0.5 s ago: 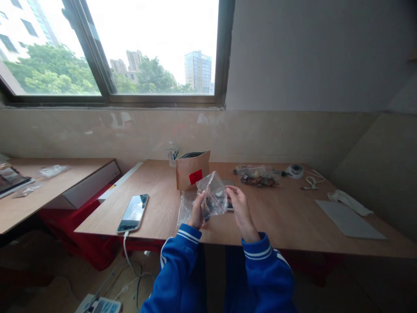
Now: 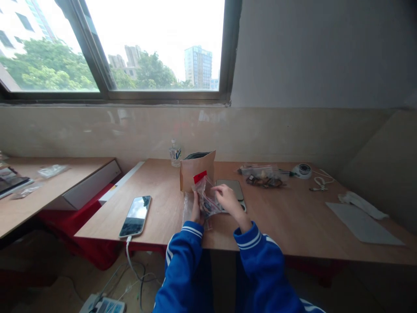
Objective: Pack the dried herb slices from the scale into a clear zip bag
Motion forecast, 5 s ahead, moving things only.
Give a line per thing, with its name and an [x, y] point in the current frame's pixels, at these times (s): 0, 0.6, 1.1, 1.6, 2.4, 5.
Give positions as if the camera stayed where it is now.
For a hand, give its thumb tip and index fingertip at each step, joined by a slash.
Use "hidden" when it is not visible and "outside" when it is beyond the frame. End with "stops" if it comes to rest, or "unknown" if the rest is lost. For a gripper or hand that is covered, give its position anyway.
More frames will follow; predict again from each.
dried herb slices: hidden hidden [204, 199] [206, 194] [212, 189] hidden
right hand: [217, 191]/[209, 190] [199, 202]/[194, 196] [199, 204]/[196, 199] [201, 200]/[198, 197] [208, 193]/[208, 190] unknown

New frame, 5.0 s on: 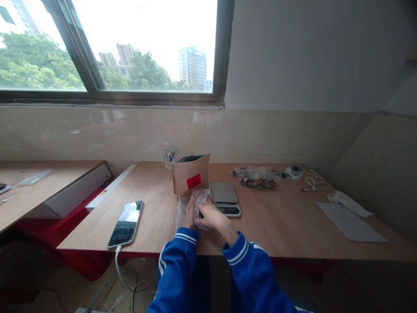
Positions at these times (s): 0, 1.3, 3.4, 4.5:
dried herb slices: hidden [197, 208] hidden [206, 210]

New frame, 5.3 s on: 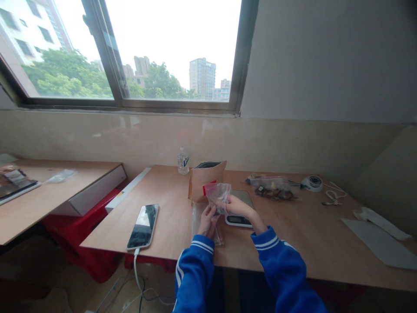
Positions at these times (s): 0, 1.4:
clear zip bag: [218, 198] [210, 203]
dried herb slices: [220, 208] [214, 216]
left hand: [215, 206]/[215, 202] [204, 202]/[213, 200]
right hand: [215, 203]/[215, 204] [219, 187]/[213, 183]

